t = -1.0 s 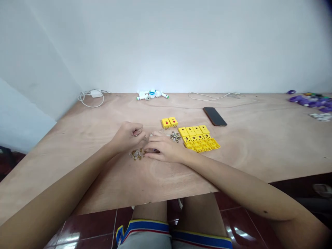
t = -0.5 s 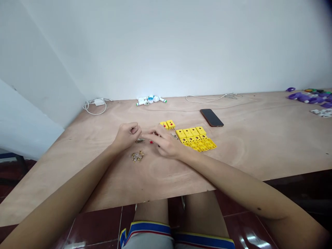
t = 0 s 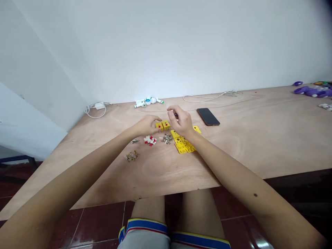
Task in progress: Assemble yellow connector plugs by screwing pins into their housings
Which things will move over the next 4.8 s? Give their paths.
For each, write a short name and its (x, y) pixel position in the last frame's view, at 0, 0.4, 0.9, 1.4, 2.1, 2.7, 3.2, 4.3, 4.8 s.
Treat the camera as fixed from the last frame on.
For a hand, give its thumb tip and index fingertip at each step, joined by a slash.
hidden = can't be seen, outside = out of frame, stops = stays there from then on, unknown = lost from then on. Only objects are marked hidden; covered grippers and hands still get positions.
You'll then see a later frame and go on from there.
yellow plug body with red button and metal pins: (160, 127) (156, 121) (159, 168) (158, 161) (155, 151) stops
purple-handled screwdriver: (176, 116) (178, 112) (171, 115) (173, 115) (157, 138) (156, 139) (153, 136) (154, 140) (155, 138)
left hand: (159, 129)/(162, 124) (159, 128)/(160, 122) (155, 176)/(159, 174) (159, 167)/(159, 165) (155, 155)/(158, 153) (155, 155)/(159, 151) (155, 154)/(156, 149) (156, 156)/(154, 150) (155, 155)/(153, 149)
right hand: (169, 113)/(167, 113) (171, 109)/(170, 108) (166, 114)/(161, 111) (167, 114)/(163, 115) (157, 125)/(158, 132) (153, 128)/(155, 135) (145, 132)/(160, 134) (146, 131)/(157, 135) (147, 133)/(162, 134)

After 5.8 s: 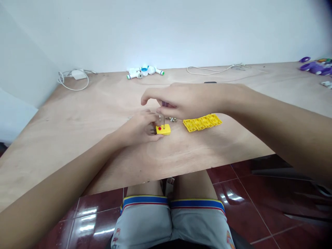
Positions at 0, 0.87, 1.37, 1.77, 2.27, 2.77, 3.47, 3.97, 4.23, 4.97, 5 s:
purple-handled screwdriver: (164, 112) (166, 118) (164, 113) (163, 114) (164, 115) (164, 113) (168, 108) (170, 101) (190, 90) (168, 120) (169, 120)
left hand: (161, 134)/(158, 129) (161, 135)/(159, 130) (161, 135)/(159, 129) (159, 135)/(158, 129) (161, 134)/(158, 130) (159, 135)/(158, 130) (159, 135)/(158, 130) (162, 135)/(158, 131) (161, 134)/(155, 128) (163, 134)/(147, 134) (163, 134)/(147, 134)
right hand: (162, 111)/(146, 109) (158, 106)/(172, 105) (160, 115)/(174, 116) (158, 113)/(143, 108) (154, 110)/(144, 108) (159, 112)/(147, 108) (165, 111)/(153, 107) (165, 102)/(159, 96) (171, 56)/(185, 75) (163, 131)/(169, 130) (163, 130)/(169, 130)

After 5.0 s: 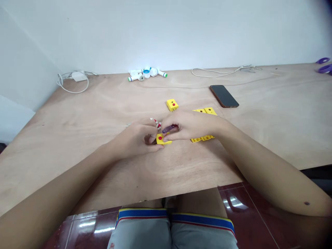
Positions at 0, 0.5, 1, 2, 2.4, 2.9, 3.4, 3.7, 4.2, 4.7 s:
yellow plug cover: hidden hidden hidden hidden hidden (161, 137) (161, 138) (162, 137) (213, 90) (224, 116)
purple-handled screwdriver: (170, 129) (172, 122) (178, 114) (192, 101) (200, 92) (167, 129) (165, 132) (166, 131) (235, 89) (239, 121)
left hand: (163, 145)/(146, 144) (161, 145)/(146, 143) (161, 145)/(145, 144) (157, 142)/(144, 142) (148, 133)/(134, 134) (156, 145)/(145, 141) (153, 145)/(144, 142) stops
right hand: (164, 140)/(170, 139) (166, 130)/(172, 133) (172, 121)/(180, 124) unknown

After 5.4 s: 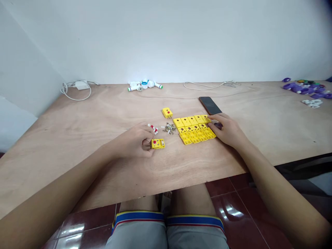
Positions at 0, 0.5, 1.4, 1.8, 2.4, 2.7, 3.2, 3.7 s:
purple-handled screwdriver: (218, 125) (230, 118) (160, 127) (163, 125) (179, 109) (180, 108) (175, 113) (163, 130)
left hand: (150, 148)/(142, 145) (150, 149)/(141, 145) (150, 150)/(140, 147) (155, 153)/(152, 144) (137, 116)/(129, 126) (154, 138)/(146, 139) (161, 157)/(158, 145) (159, 149)/(157, 146)
right hand: (210, 122)/(207, 118) (216, 114)/(207, 117) (158, 86)/(169, 116) (168, 83)/(178, 112) (195, 63)/(195, 96) (196, 62)/(197, 95) (184, 71)/(188, 101) (158, 98)/(172, 118)

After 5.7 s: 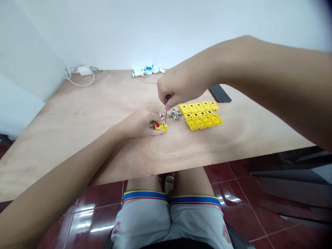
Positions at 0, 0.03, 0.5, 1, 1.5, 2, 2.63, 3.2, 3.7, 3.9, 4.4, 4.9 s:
purple-handled screwdriver: (167, 107) (166, 107) (164, 109) (164, 109) (166, 105) (171, 106) (174, 105) (174, 102) (178, 104) stops
left hand: (164, 132)/(161, 130) (164, 132)/(161, 130) (164, 132)/(160, 130) (164, 132)/(160, 130) (164, 131)/(162, 130) (164, 131)/(161, 129) (164, 132)/(162, 128) (164, 131)/(163, 127) (163, 131)/(163, 127) (163, 131)/(166, 131) stops
right hand: (156, 86)/(172, 87) (157, 91)/(172, 89) (161, 104)/(171, 99) (158, 102)/(166, 103) (162, 106)/(149, 98) (168, 111)/(162, 108) (171, 111)/(166, 109) (167, 104)/(165, 104) (172, 107)/(168, 106) (171, 108)/(168, 105) (176, 110)/(170, 108) (175, 111)/(167, 106)

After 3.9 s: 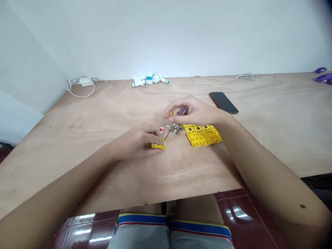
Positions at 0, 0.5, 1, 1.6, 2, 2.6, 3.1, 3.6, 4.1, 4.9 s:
purple-handled screwdriver: (177, 119) (178, 120) (180, 121) (179, 120) (181, 110) (170, 131) (180, 114) (182, 118) (176, 124) (173, 120)
left hand: (161, 149)/(165, 149) (161, 149)/(166, 150) (161, 148)/(164, 148) (161, 149)/(166, 150) (159, 142)/(159, 143) (161, 147)/(167, 148) (159, 148)/(166, 148) (160, 147)/(166, 149) (160, 148)/(164, 142) (160, 148)/(166, 147)
right hand: (170, 123)/(167, 120) (175, 126)/(169, 123) (174, 127)/(166, 121) (175, 125)/(169, 124) (172, 111)/(176, 114) (165, 140)/(162, 144) (174, 122)/(173, 125) (179, 127)/(175, 130) (167, 133)/(168, 134) (177, 86)/(181, 123)

